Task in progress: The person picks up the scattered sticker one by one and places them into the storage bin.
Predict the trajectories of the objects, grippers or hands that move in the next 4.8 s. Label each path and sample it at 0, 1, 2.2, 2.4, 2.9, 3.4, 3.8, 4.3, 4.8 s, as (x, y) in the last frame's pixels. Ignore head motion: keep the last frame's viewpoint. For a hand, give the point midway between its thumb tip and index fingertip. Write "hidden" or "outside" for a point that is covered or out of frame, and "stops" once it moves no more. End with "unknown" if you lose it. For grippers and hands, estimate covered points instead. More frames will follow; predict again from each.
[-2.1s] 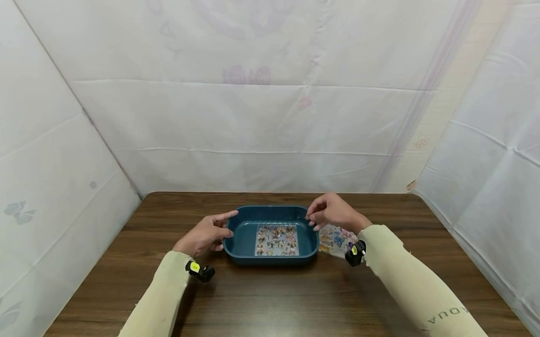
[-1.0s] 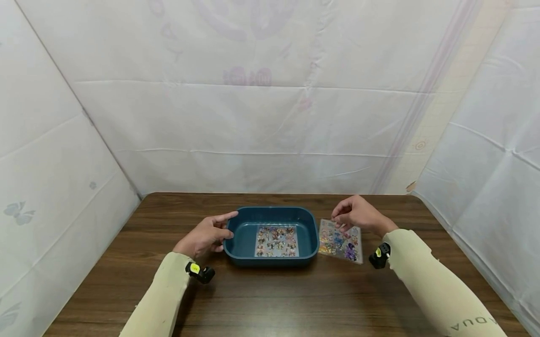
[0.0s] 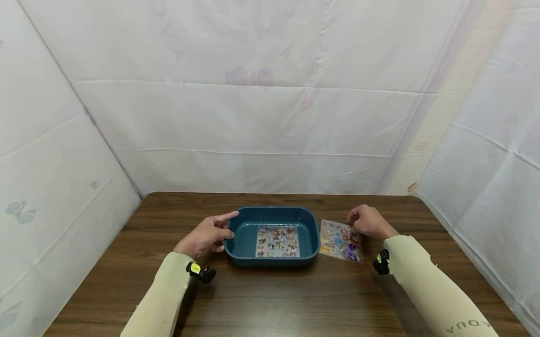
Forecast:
clear sticker sheet with large colorful cartoon figures: (341, 241) (344, 243) (344, 242) (345, 242) (345, 241) (346, 237) (348, 234) stops
right hand: (346, 228) (346, 228) (346, 227) (348, 225) (349, 223) (350, 221) (351, 219) stops

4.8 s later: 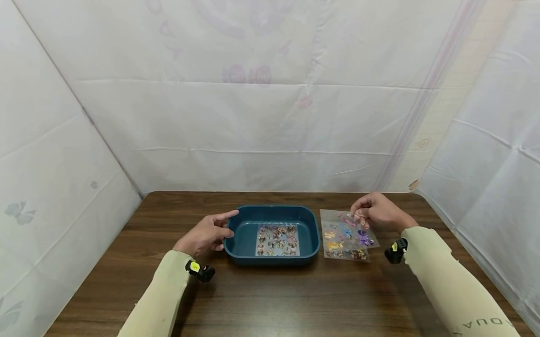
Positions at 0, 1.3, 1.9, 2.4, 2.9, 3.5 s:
clear sticker sheet with large colorful cartoon figures: (348, 230) (332, 231) (322, 230) (312, 230) (302, 231) (294, 232)
right hand: (349, 215) (334, 213) (325, 212) (317, 211) (307, 212) (299, 212)

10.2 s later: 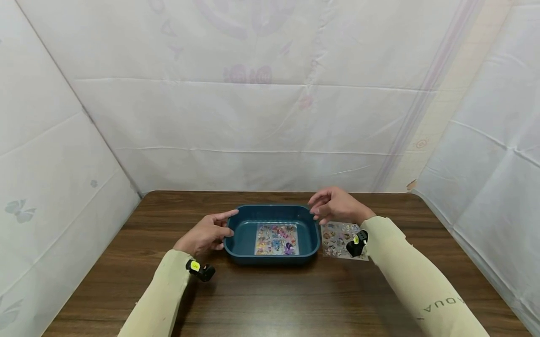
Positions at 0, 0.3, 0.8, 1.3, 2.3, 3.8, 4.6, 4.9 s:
right hand: (305, 208) (311, 209) (329, 212) (342, 218) (350, 229) (349, 228) (349, 223) (350, 222)

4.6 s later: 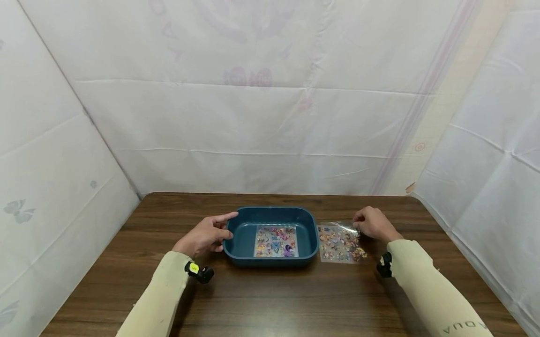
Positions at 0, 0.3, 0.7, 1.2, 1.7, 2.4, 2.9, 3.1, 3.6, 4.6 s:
clear sticker sheet with many small cartoon figures: (341, 241) (342, 239) (343, 237) (346, 234) (348, 229) (348, 225) (338, 227) (334, 227) (323, 228) (304, 229)
right hand: (348, 226) (349, 224) (348, 222) (350, 220) (353, 215) (353, 210) (344, 211) (339, 211) (329, 212) (309, 212)

